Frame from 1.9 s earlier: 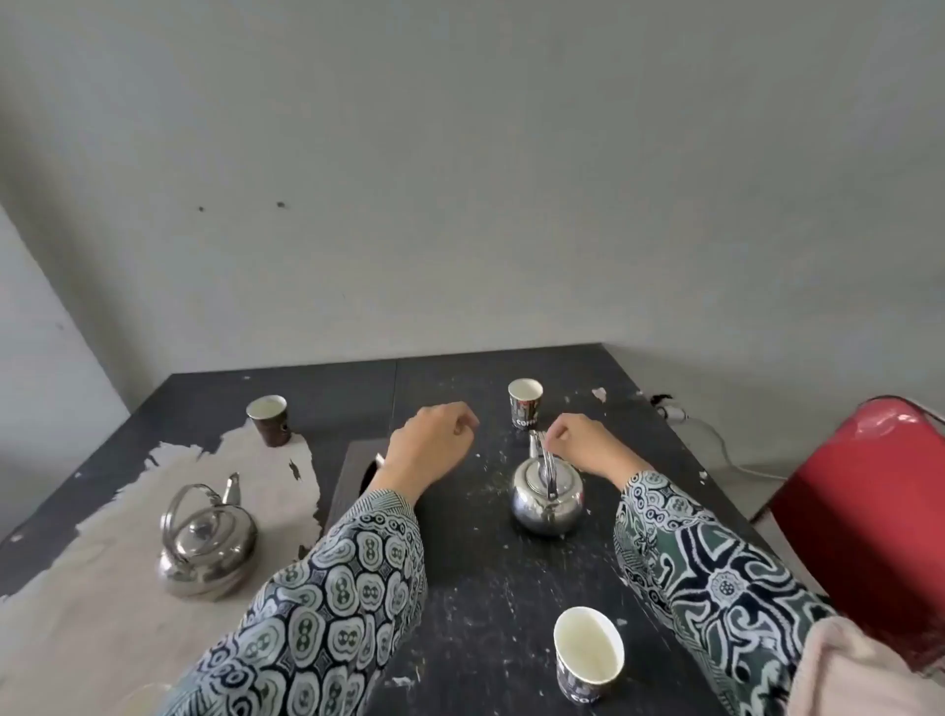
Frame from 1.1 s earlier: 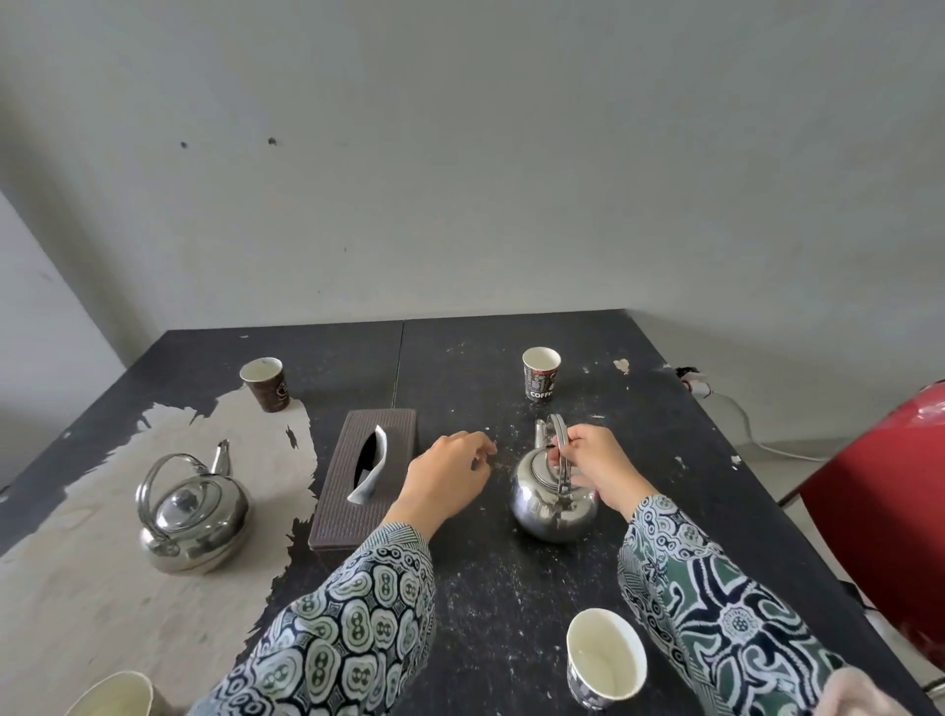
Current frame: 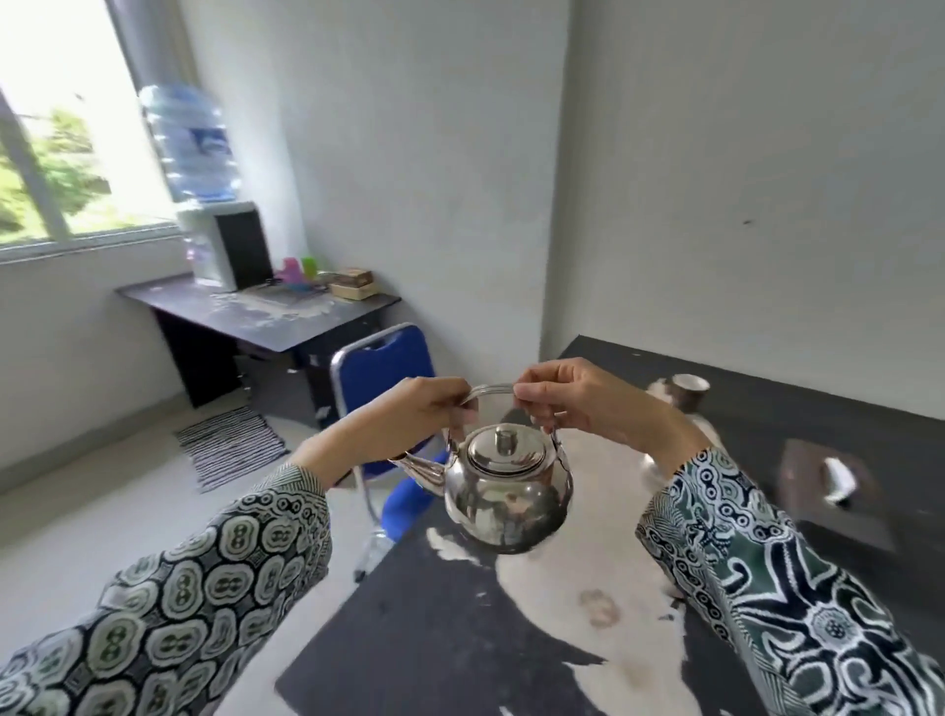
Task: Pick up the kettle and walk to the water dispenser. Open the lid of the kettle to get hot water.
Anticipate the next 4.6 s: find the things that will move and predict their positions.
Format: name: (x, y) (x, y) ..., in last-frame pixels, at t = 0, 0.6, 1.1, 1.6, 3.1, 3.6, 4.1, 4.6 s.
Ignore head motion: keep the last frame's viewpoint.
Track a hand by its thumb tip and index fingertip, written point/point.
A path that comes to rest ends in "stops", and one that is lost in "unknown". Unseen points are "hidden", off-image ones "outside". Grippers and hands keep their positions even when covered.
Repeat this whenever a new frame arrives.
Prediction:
small steel kettle: (506, 492) (142, 434) (71, 357) (33, 313) (136, 263) (161, 270) (165, 272) (170, 277)
round steel kettle lid: (505, 447) (138, 403) (69, 335) (37, 298) (140, 259) (165, 267) stops
left hand: (475, 416)/(462, 425) (106, 353)/(87, 395) (47, 291)/(31, 329) (24, 264)/(10, 290) (137, 246)/(130, 251) (162, 256)/(156, 259) (155, 262)/(158, 269) (154, 277)/(159, 274)
right hand: (514, 395)/(516, 410) (140, 364)/(140, 373) (62, 308)/(66, 312) (32, 275)/(36, 279) (144, 252)/(139, 252) (168, 261)/(166, 263) (161, 268)/(163, 269) (157, 271)/(165, 273)

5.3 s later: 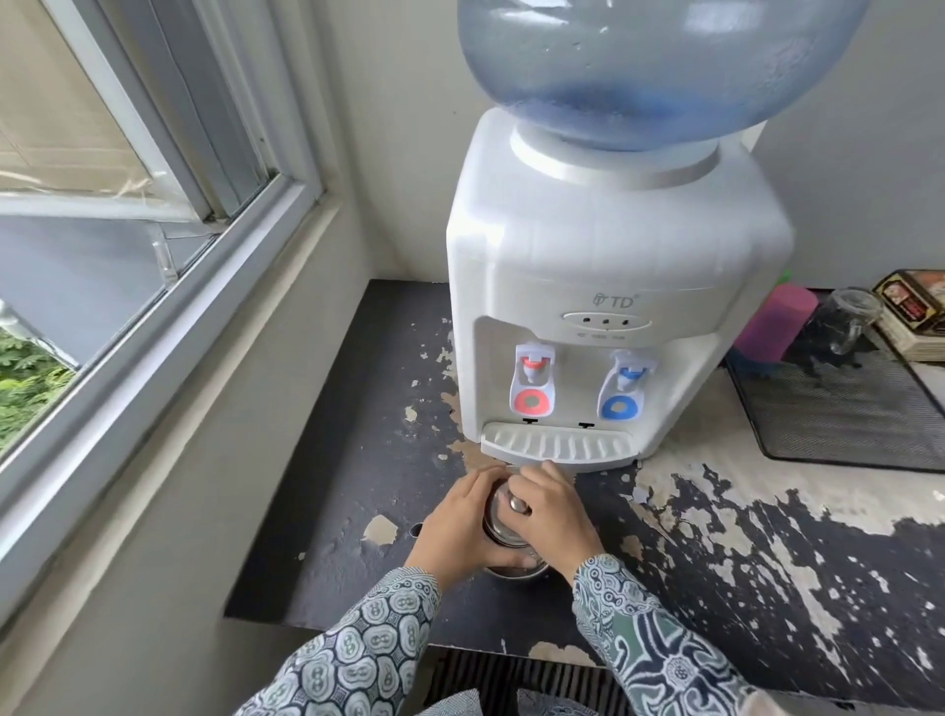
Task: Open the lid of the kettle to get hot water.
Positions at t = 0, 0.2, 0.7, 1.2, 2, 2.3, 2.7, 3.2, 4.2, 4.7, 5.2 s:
small steel kettle: (512, 531) (515, 534) (517, 525) (522, 528) (522, 470) (520, 444) stops
round steel kettle lid: (515, 506) (519, 509) (580, 469) (602, 539) (608, 532) stops
left hand: (541, 561)/(511, 470) (540, 564)/(511, 471) (540, 561)/(511, 468) (544, 564)/(507, 463) (529, 526)/(483, 428) (525, 481)/(486, 399) (527, 477)/(487, 404) (526, 478)/(485, 410) (526, 480)/(489, 403) (521, 481)/(483, 406) (520, 478)/(484, 398)
right hand: (504, 490)/(521, 507) (509, 488)/(524, 507) (578, 460)/(589, 476) (594, 524)/(608, 502) (551, 437)/(559, 420) (552, 407)/(551, 382) (534, 413)/(549, 437) (562, 406)/(550, 412) (533, 440)/(551, 400) (535, 443)/(556, 399) (535, 440)/(558, 397)

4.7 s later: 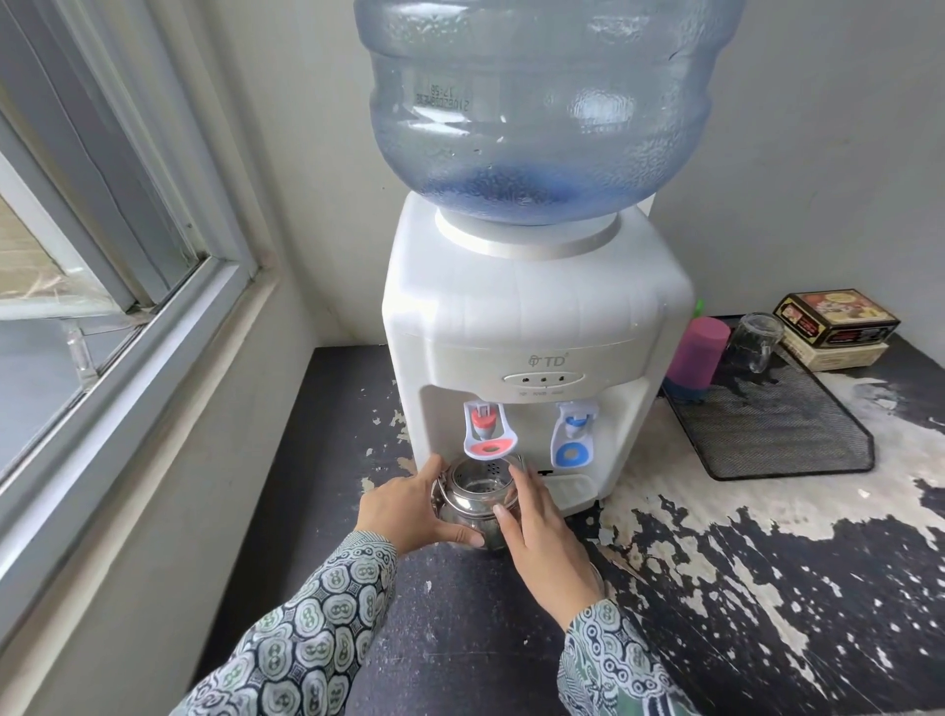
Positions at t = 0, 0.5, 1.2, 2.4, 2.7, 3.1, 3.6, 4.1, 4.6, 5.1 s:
small steel kettle: (478, 502) (477, 502) (481, 504) (487, 504) (483, 509) (478, 508) (484, 509) (466, 570) (460, 589) (460, 590)
round steel kettle lid: (572, 596) (572, 596) (572, 596) (572, 596) (572, 596) (572, 596) (572, 596) (572, 596) (544, 598) (462, 537)
red dispenser tap lever: (490, 446) (490, 446) (490, 446) (488, 449) (486, 468) (486, 463) stops
left hand: (486, 545)/(440, 470) (485, 542)/(440, 461) (486, 542)/(438, 451) (487, 542)/(442, 452) (489, 544)/(440, 450) (486, 543)/(440, 461) (483, 553)/(442, 468) (457, 644)/(422, 513) (447, 644)/(419, 532) (438, 637)/(418, 531)
right hand: (495, 503)/(511, 454) (495, 501)/(512, 452) (520, 454)/(505, 473) (506, 423)/(509, 452) (500, 451)/(510, 471) (500, 452)/(514, 467) (508, 492)/(533, 482) (494, 586)/(504, 548) (553, 589)/(565, 566) (497, 528)/(503, 511)

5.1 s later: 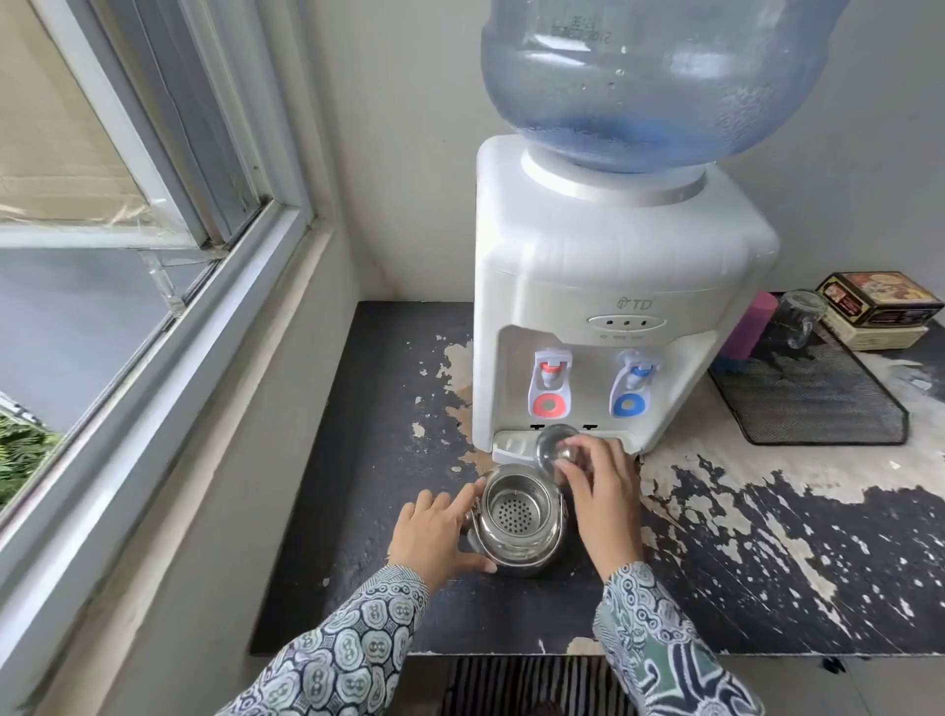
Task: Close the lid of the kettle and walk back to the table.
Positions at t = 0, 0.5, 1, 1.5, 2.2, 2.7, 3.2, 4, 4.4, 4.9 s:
small steel kettle: (518, 521) (508, 523) (510, 524) (513, 525) (521, 524) (542, 534) outside outside hidden hidden
round steel kettle lid: (563, 452) (513, 499) (515, 494) (527, 494) (532, 502) (565, 513) outside hidden hidden hidden
left hand: (499, 560)/(478, 468) (499, 561)/(479, 470) (503, 558)/(496, 465) (519, 561)/(489, 503) (524, 505)/(517, 473) (563, 468)/(516, 505) outside unknown
right hand: (560, 465)/(566, 450) (512, 509)/(516, 489) (512, 502)/(504, 475) (510, 506)/(504, 481) (544, 469)/(527, 490) (550, 488)/(557, 501) outside unknown

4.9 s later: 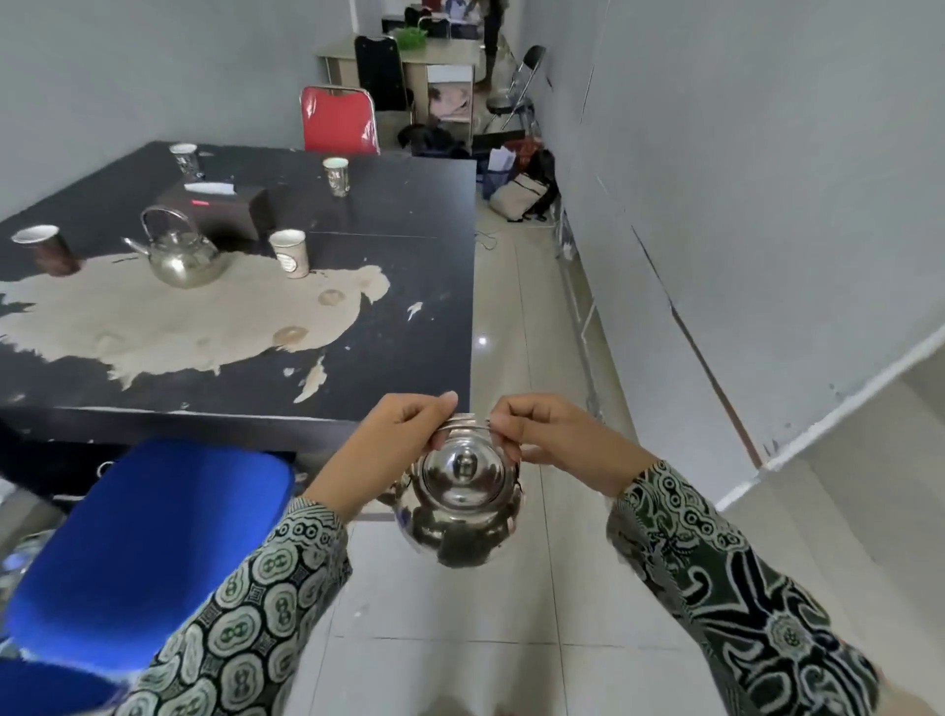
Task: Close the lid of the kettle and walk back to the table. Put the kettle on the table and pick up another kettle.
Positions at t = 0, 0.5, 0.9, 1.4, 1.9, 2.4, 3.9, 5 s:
small steel kettle: (459, 499) (479, 286) (452, 199) (401, 131) (339, 73) (293, 97) (270, 173) (270, 173)
round steel kettle lid: (464, 468) (482, 250) (451, 168) (404, 104) (341, 46) (294, 73) (269, 152) (269, 152)
left hand: (458, 386)/(431, 437) (479, 192)/(466, 222) (437, 132)/(438, 123) (418, 106)/(410, 99) (362, 65)/(346, 49) (313, 93)/(292, 71) (259, 146)/(248, 149) (173, 215)/(171, 217)
right hand: (487, 416)/(498, 442) (495, 217)/(493, 218) (457, 142)/(450, 148) (408, 73)/(403, 80) (345, 9)/(346, 10) (290, 40)/(292, 39) (258, 94)/(251, 94) (174, 202)/(172, 213)

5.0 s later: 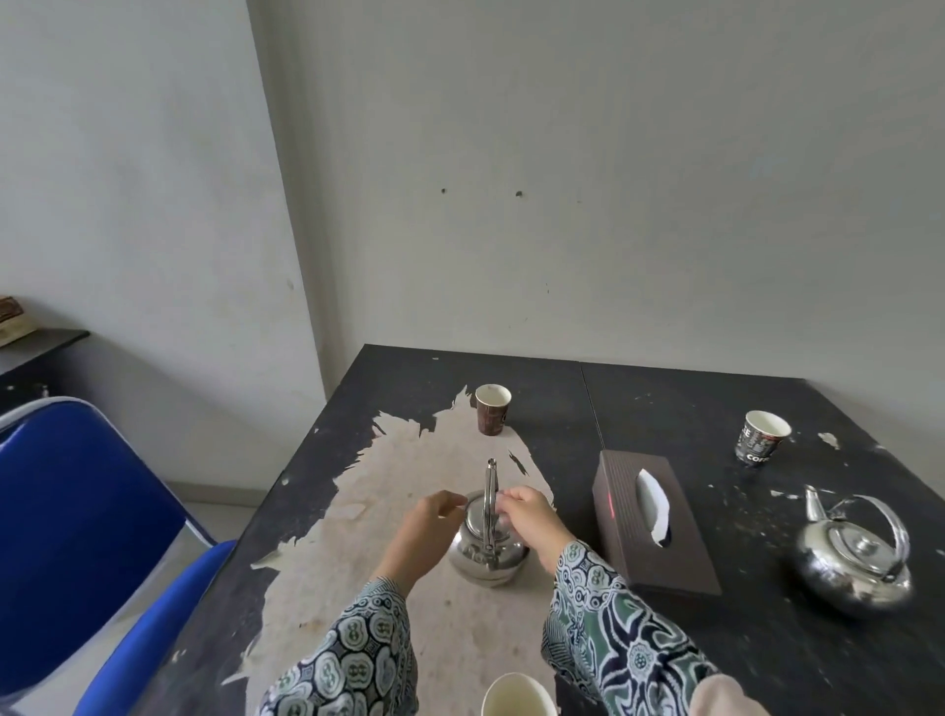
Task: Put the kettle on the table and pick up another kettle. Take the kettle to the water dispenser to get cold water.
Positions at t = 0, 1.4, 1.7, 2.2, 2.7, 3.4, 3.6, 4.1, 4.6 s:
small steel kettle: (489, 542) outside outside hidden outside outside outside outside outside
left hand: (459, 512)/(469, 507) outside unknown
right hand: (500, 499)/(490, 502) (82, 699)/outside unknown

